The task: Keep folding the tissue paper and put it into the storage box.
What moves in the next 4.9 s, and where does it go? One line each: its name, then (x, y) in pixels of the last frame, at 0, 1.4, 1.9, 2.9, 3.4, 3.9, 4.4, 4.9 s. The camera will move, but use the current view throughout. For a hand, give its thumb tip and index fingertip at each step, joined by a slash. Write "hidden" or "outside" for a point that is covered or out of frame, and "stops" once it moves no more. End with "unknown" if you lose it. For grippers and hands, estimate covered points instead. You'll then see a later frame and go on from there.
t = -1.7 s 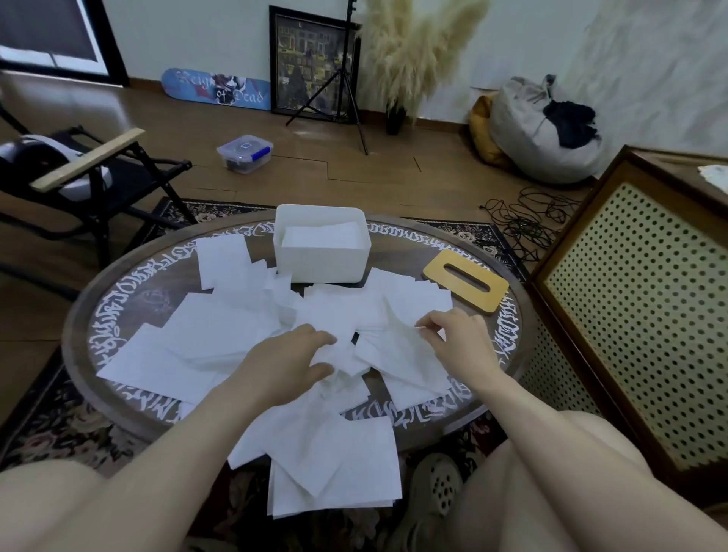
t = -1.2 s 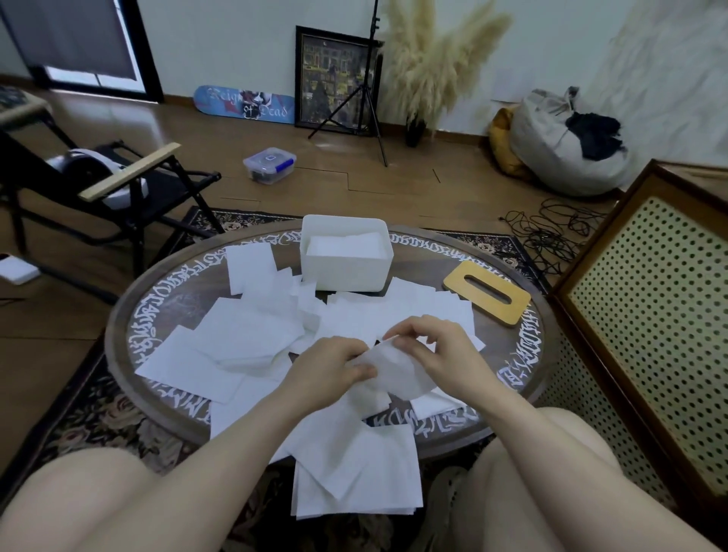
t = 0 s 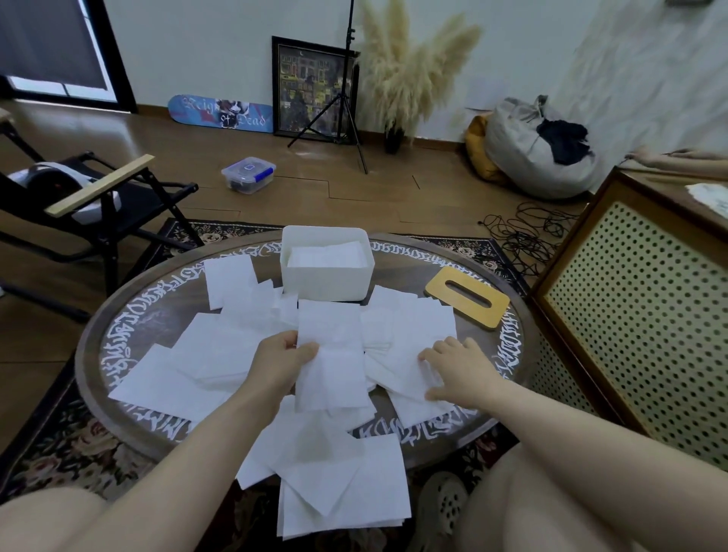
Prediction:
white tissue sheet: (331, 355) (321, 360) (322, 360) (330, 356) (338, 352) (339, 354) (310, 346) (306, 349)
white tissue sheet: (407, 366) (413, 391) (419, 387) (338, 352) (339, 350) (339, 354) (310, 346) (306, 349)
left hand: (312, 346)/(319, 340) (302, 351)/(311, 346) (304, 352)/(315, 349) (310, 347)/(327, 333) (304, 320)/(326, 331) (318, 345)/(323, 330) (286, 343)/(289, 322) (283, 345)/(288, 325)
right hand: (423, 386)/(420, 351) (414, 386)/(428, 355) (423, 355)/(423, 356) (365, 326)/(365, 330) (369, 326)/(367, 330) (354, 353)/(357, 358) (398, 333)/(396, 326) (386, 335)/(388, 328)

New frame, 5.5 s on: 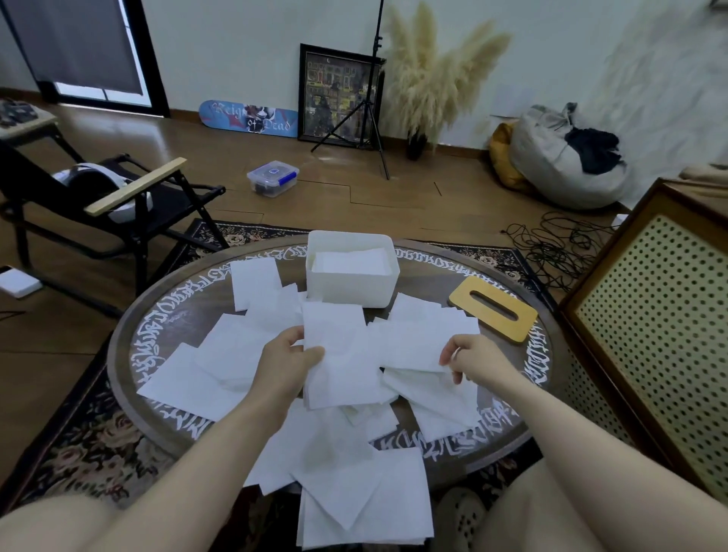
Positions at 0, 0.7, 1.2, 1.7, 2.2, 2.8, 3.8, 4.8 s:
white tissue sheet: (340, 355) (357, 360) (357, 361) (354, 359) (356, 357) (360, 354) hidden hidden
white tissue sheet: (340, 355) (357, 360) (357, 361) (354, 359) (356, 357) (360, 354) hidden hidden
white tissue sheet: (427, 345) (432, 362) (430, 364) (428, 363) (437, 342) (372, 350) (360, 348) (337, 391)
left hand: (318, 350)/(322, 329) (335, 352)/(342, 335) (336, 353)/(341, 335) (333, 353)/(341, 335) (333, 348)/(340, 331) (345, 338)/(353, 328) (342, 341)/(339, 319) (292, 393)/(290, 391)
right hand: (465, 364)/(444, 365) (429, 375)/(435, 343) (422, 358)/(435, 343) (430, 342)/(428, 333) (456, 326)/(457, 332) (399, 341)/(401, 343) (381, 342)/(390, 336) (376, 390)/(379, 391)

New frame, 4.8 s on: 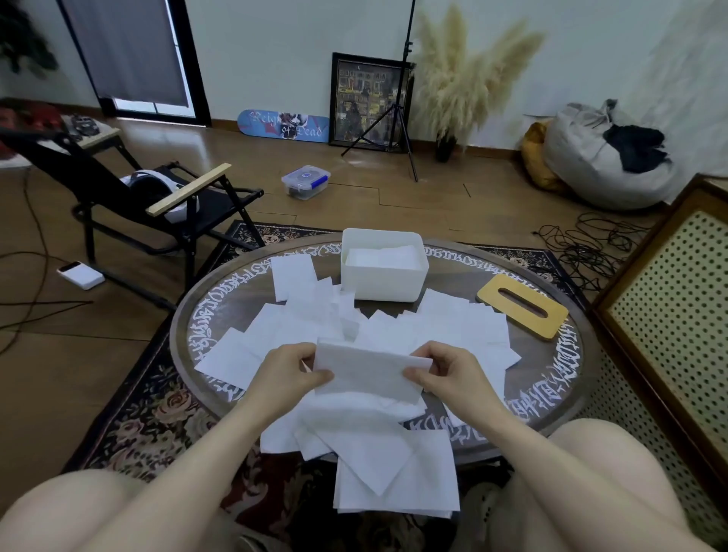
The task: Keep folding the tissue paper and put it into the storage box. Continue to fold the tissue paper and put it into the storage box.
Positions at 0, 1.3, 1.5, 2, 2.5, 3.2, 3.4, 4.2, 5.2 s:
white tissue sheet: (371, 371) (378, 272) (386, 249) (387, 247) (386, 258) stops
white tissue sheet: hidden (378, 352) (378, 352) (378, 352) (378, 352) (378, 352) (378, 352) (378, 352) (384, 339)
left hand: (329, 372)/(327, 370) (331, 273)/(338, 266) (347, 247)/(347, 240) (350, 241)/(351, 237) (349, 248)/(350, 247) (363, 270)/(368, 256) (364, 296)/(367, 282) (338, 348)/(338, 337) (355, 335)/(353, 318)
right hand: (406, 372)/(409, 373) (419, 275)/(419, 272) (427, 251)/(425, 247) (420, 247)/(418, 241) (418, 251)/(415, 242) (414, 282)/(397, 268) (423, 308)/(407, 289) (402, 369)/(373, 344) (402, 333)/(405, 339)

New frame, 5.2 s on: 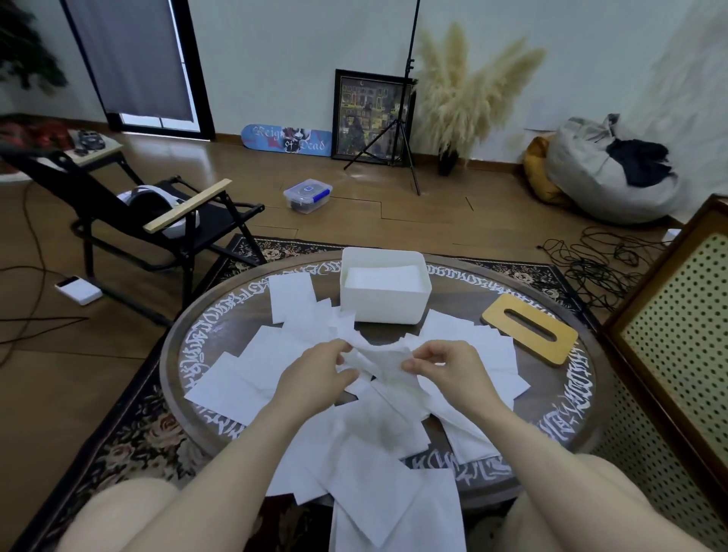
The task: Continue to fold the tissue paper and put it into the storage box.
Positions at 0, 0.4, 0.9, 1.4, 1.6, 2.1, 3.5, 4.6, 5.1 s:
white tissue sheet: (384, 366) (374, 386) (378, 379) (360, 396) (359, 397) (349, 385) (302, 359) (366, 367) (390, 372)
white tissue sheet: hidden hidden hidden hidden hidden hidden (372, 404) (410, 369) (402, 371)
left hand: (353, 365)/(352, 345) (304, 365)/(322, 351) (342, 374)/(350, 367) (343, 361)/(338, 378) (338, 378)/(336, 383) (347, 352)/(339, 365) (280, 355)/(289, 346) (357, 353)/(374, 352) (378, 359)/(392, 354)
right hand: (403, 363)/(407, 370) (406, 364)/(400, 375) (407, 356)/(403, 365) (379, 382)/(376, 390) (383, 385)/(373, 366) (373, 374)/(379, 380) (364, 371)/(372, 367) (432, 361)/(435, 368) (425, 369)/(430, 374)

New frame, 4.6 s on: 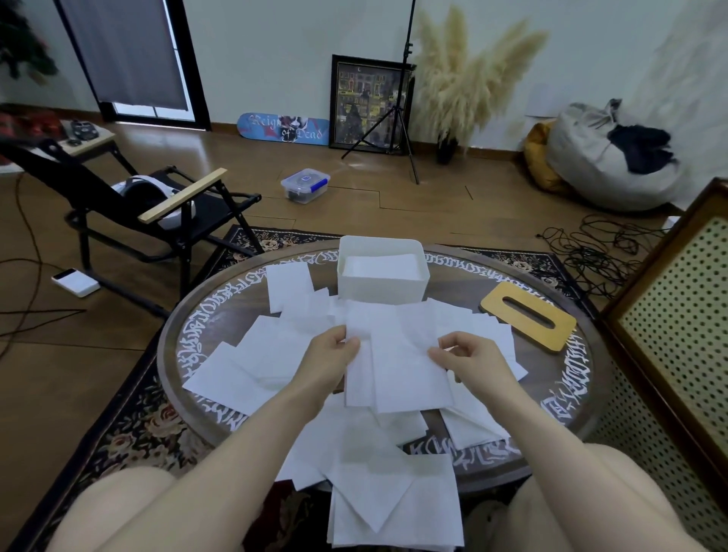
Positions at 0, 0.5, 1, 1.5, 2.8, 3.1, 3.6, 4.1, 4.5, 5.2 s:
white tissue sheet: (364, 355) (388, 360) (400, 362) (382, 350) (377, 353) (375, 361) hidden hidden hidden hidden
white tissue sheet: (407, 356) (400, 359) (400, 362) (382, 350) (377, 353) (375, 361) hidden hidden hidden hidden
white tissue sheet: hidden hidden hidden (456, 371) (443, 334) (404, 344) (398, 348) (397, 351) (380, 387) (384, 377)
left hand: (355, 341)/(371, 340) (376, 346)/(390, 341) (382, 338)/(388, 339) (362, 352)/(370, 338) (358, 350)/(365, 339) (378, 345)/(384, 338) (374, 343)/(383, 331) (381, 354)/(378, 330) (366, 374)/(382, 354) (347, 382)/(347, 380)
right hand: (430, 348)/(433, 355) (423, 357)/(428, 361) (423, 362)/(425, 361) (460, 369)/(460, 354) (463, 330)/(458, 328) (429, 336)/(428, 334) (421, 338)/(419, 336) (419, 340)/(418, 339) (416, 336)/(417, 342) (413, 359)/(422, 362)

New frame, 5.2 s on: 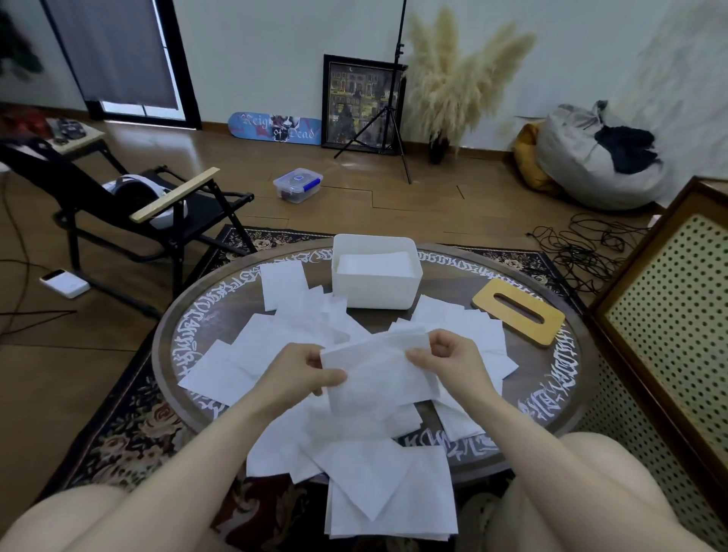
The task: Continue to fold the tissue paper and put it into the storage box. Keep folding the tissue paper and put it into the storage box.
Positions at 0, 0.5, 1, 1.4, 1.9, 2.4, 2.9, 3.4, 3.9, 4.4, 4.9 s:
white tissue sheet: (379, 371) (362, 383) (369, 352) (380, 296) (381, 249) (378, 263) stops
white tissue sheet: (365, 472) (365, 472) (365, 472) (365, 472) (365, 472) (365, 472) (365, 472) (365, 472) (365, 472) (365, 472) (393, 448)
left hand: (342, 377)/(342, 375) (320, 391)/(319, 390) (333, 356)/(327, 356) (335, 297)/(338, 291) (340, 245)/(347, 238) (338, 253)/(344, 247) (349, 271)/(344, 270) (352, 320)/(355, 307) (344, 398)/(346, 382) (367, 423)/(365, 402) (377, 444)/(386, 399)
right hand: (407, 353)/(415, 356) (398, 389)/(397, 384) (408, 363)/(408, 366) (419, 304)/(419, 305) (417, 253)/(410, 245) (412, 258)/(408, 247) (404, 274)/(399, 262) (415, 334)/(409, 313) (421, 435)/(416, 416) (406, 466)/(421, 447) (416, 427)/(425, 422)

